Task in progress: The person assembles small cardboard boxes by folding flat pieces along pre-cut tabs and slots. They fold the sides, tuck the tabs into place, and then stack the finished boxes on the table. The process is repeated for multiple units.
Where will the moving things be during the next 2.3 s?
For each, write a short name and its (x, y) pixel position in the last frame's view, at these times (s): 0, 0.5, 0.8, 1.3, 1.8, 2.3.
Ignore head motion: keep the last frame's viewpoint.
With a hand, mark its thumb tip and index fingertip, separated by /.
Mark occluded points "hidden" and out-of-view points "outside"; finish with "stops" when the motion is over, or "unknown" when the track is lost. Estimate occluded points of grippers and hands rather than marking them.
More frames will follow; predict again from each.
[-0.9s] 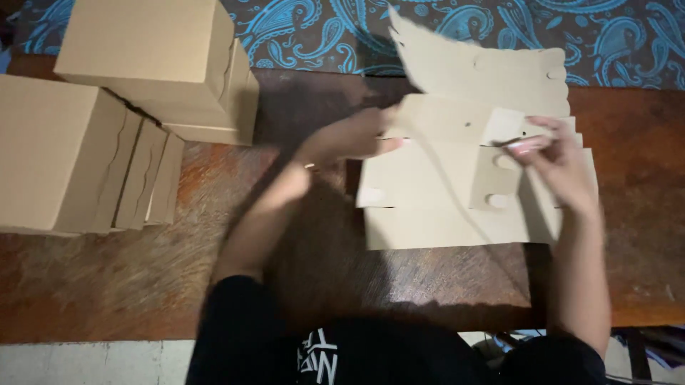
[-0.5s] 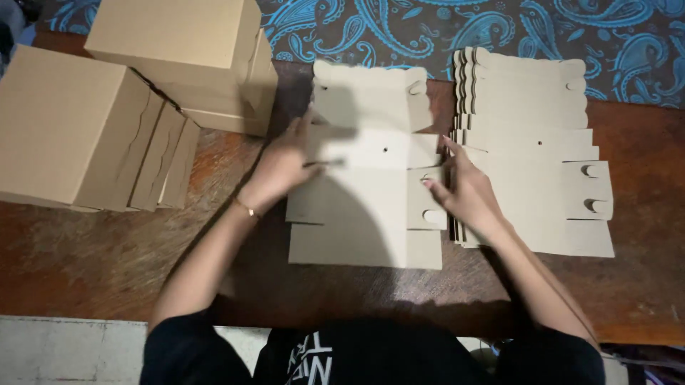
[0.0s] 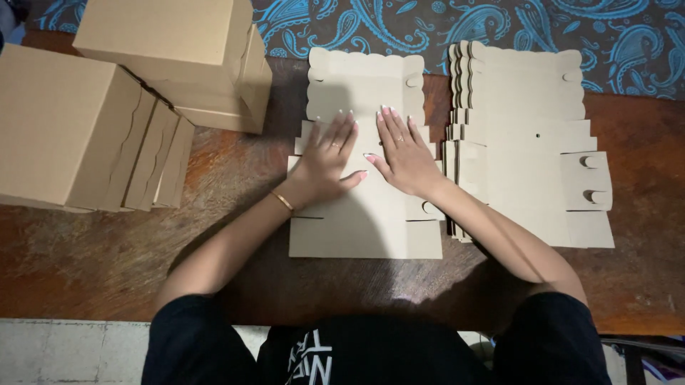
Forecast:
left hand: (364, 175)/(358, 128) (366, 195)/(357, 127) (371, 158)/(361, 112) (369, 94)/(352, 57) (362, 83)/(327, 47) (385, 194)/(393, 138)
right hand: (367, 159)/(378, 117) (365, 160)/(380, 118) (367, 142)/(379, 107) (375, 72)/(398, 49) (385, 73)/(417, 51) (379, 40)/(384, 28)

